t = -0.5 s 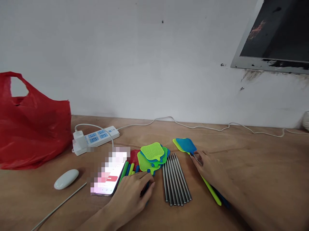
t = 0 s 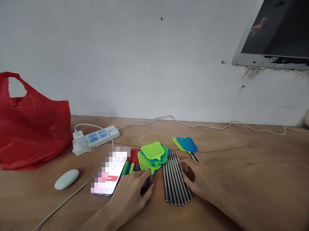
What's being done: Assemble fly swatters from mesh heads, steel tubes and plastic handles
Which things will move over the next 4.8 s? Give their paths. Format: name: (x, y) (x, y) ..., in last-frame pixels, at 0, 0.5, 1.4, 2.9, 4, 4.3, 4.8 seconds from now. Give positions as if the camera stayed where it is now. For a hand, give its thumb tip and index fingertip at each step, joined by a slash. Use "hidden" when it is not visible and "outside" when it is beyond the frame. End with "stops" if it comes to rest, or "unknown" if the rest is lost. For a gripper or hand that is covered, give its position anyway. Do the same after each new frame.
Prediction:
blue plastic handle: (147, 187) (147, 187) (155, 186) (160, 189) (182, 204) (185, 202) (193, 204)
steel tube: (184, 176) (188, 171) (188, 163) (188, 171) (200, 164) (205, 163) (200, 162)
blue mesh head: (157, 160) (157, 160) (157, 160) (157, 160) (157, 160) (159, 152) (164, 160)
lime mesh head: (153, 151) (153, 151) (153, 151) (153, 151) (143, 154) (142, 154) (141, 152)
left hand: (150, 184)/(150, 185) (148, 185)/(149, 185) (156, 187)/(159, 190) (160, 191)/(166, 189) (154, 173)/(153, 160) (160, 178)/(163, 160) (160, 173)/(168, 166)
right hand: (186, 174)/(179, 167) (190, 175)/(183, 165) (193, 153)/(189, 159) (180, 173)/(177, 174) (188, 159)/(187, 172) (190, 158)/(189, 170) (187, 157)/(187, 171)

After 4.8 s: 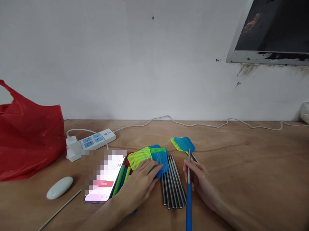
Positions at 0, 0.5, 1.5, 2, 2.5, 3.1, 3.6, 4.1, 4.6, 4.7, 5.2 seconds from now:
blue plastic handle: (189, 208) (207, 211) (210, 223) (220, 215) (209, 210) (211, 213) (193, 213) (151, 187) (150, 188) (150, 189) (152, 193)
steel tube: (189, 168) (192, 173) (178, 191) (182, 191) (183, 188) (182, 189) (185, 171) (175, 172) (171, 171) (172, 173) (173, 175)
blue mesh head: (160, 162) (164, 172) (148, 159) (143, 159) (149, 157) (150, 160) (180, 140) (202, 151) (197, 148) (198, 149) (201, 152)
left hand: (157, 176)/(165, 168) (151, 176)/(165, 172) (143, 171)/(160, 163) (149, 179)/(159, 173) (154, 179)/(161, 169) (144, 157)/(146, 149) (142, 155)/(146, 162) (162, 183)/(158, 189) (159, 182)/(160, 187) (162, 185)/(163, 190) (164, 186)/(160, 195)
right hand: (183, 159)/(184, 172) (184, 159)/(183, 174) (168, 184)/(170, 210) (172, 184)/(175, 195) (171, 178)/(174, 195) (171, 180)/(172, 197) (182, 160)/(179, 168) (183, 159)/(174, 164) (184, 162)/(184, 161) (184, 164)/(184, 163) (184, 163)/(188, 165)

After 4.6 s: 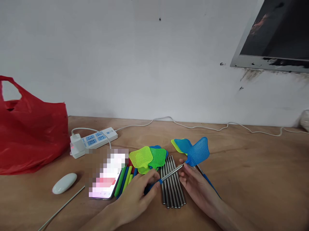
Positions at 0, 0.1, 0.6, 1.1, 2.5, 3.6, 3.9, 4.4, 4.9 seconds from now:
blue plastic handle: (151, 187) (151, 188) (152, 191) (152, 190) (153, 197) (150, 190) (149, 189) stops
steel tube: (172, 173) (172, 174) (173, 176) (174, 173) (177, 179) (171, 170) (170, 168) (170, 168) (169, 172)
blue mesh head: (198, 152) (199, 153) (201, 156) (204, 152) (206, 152) (197, 149) (200, 149) (197, 151) (196, 157)
left hand: (160, 182)/(160, 187) (162, 185)/(163, 190) (165, 186)/(161, 194) (164, 186)/(159, 195) (164, 194)/(159, 202) (160, 188)/(158, 196) (160, 186)/(157, 194) (159, 185)/(157, 191) (160, 187)/(156, 192)
right hand: (184, 164)/(184, 163) (184, 166)/(184, 165) (185, 166)/(188, 167) (189, 161)/(192, 163) (201, 164)/(204, 172) (194, 156)/(194, 154) (194, 156)/(194, 152) (189, 161)/(188, 159) (185, 167)/(184, 168)

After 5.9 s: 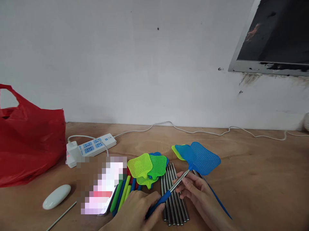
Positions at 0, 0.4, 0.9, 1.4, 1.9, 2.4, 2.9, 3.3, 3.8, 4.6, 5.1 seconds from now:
blue plastic handle: (157, 205) (214, 211) (213, 215) outside stops
steel tube: (179, 180) (200, 174) (196, 173) stops
blue mesh head: (203, 158) (185, 143) (183, 151) (186, 154) stops
green plastic handle: (116, 196) (116, 196) (116, 196) (116, 196) (116, 196) (116, 196) (116, 196) hidden hidden (124, 191) (151, 192)
steel tube: (184, 203) (184, 203) (184, 203) (184, 203) (185, 191) (187, 190) (189, 190) (188, 191) (188, 190) (187, 188) (192, 190)
left hand: (162, 204)/(156, 217) (157, 194)/(151, 209) (155, 191)/(149, 207) (149, 187)/(153, 176) (146, 181)/(150, 172) (146, 187)/(147, 192) (149, 189)/(152, 180) (153, 190)/(148, 171) (130, 178)/(137, 168) (123, 178)/(126, 179) (150, 187)/(153, 183)
right hand: (184, 178)/(178, 176) (190, 167)/(189, 171) (191, 170)/(188, 169) (187, 176)/(183, 174) (186, 191)/(179, 186) (187, 191)/(179, 179) (188, 190)/(179, 179) (188, 189)/(179, 179) (188, 187)/(179, 178) (188, 188)/(179, 181) (185, 179)/(182, 168)

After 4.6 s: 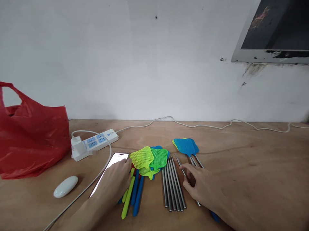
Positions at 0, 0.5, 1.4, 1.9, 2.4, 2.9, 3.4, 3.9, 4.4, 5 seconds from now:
green plastic handle: (127, 180) (150, 178) (156, 187) (157, 190) (147, 194) (151, 194) (195, 212) (221, 216) (224, 208) (222, 212)
steel tube: (186, 176) (189, 176) (184, 168) (179, 174) (174, 177) (176, 177) (195, 168) (194, 172) (199, 161) (190, 170)
green mesh head: (159, 158) (159, 158) (159, 158) (159, 158) (159, 158) (159, 158) (159, 158) (162, 164) (162, 172) (163, 178)
left hand: (126, 170)/(129, 171) (151, 177)/(154, 173) (163, 180)/(164, 180) (164, 184)/(164, 190) (164, 185)/(161, 192) (164, 189)/(165, 192) (154, 182)/(160, 168) (152, 184)/(162, 170) (150, 185)/(163, 171) (149, 183)/(163, 179)
right hand: (188, 178)/(180, 172) (185, 170)/(183, 159) (195, 157)/(189, 161) (185, 169)/(182, 170) (184, 169)/(183, 171) (182, 173)/(178, 173) (194, 158)/(192, 167) (188, 160)/(186, 170) (195, 156)/(185, 156) (185, 163)/(177, 167)

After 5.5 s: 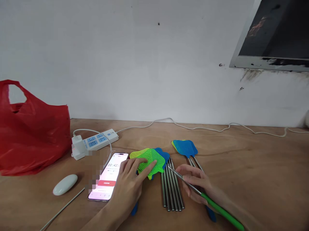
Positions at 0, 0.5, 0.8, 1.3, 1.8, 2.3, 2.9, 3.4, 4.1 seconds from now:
green plastic handle: (222, 212) (220, 215) (219, 214) (219, 217) (219, 218) (219, 212) (161, 189) (153, 188) (151, 192)
steel tube: (184, 180) (181, 186) (180, 185) (181, 188) (181, 190) (191, 177) (180, 171) (174, 172) (170, 176)
green mesh head: (152, 162) (152, 163) (151, 162) (147, 166) (148, 168) (168, 148) (206, 151) (199, 153) (196, 156)
left hand: (137, 172)/(157, 161) (137, 173)/(158, 163) (139, 173)/(158, 163) (140, 176)/(159, 170) (145, 180)/(162, 176) (148, 176)/(156, 164) (162, 187)/(164, 191) (158, 187)/(158, 191) (159, 191)/(159, 195)
right hand: (182, 175)/(176, 174) (179, 184)/(173, 182) (178, 183)/(174, 182) (175, 183)/(174, 184) (176, 185)/(174, 187) (183, 164)/(175, 171) (188, 160)/(183, 165) (188, 161)/(187, 166) (184, 166)/(181, 170)

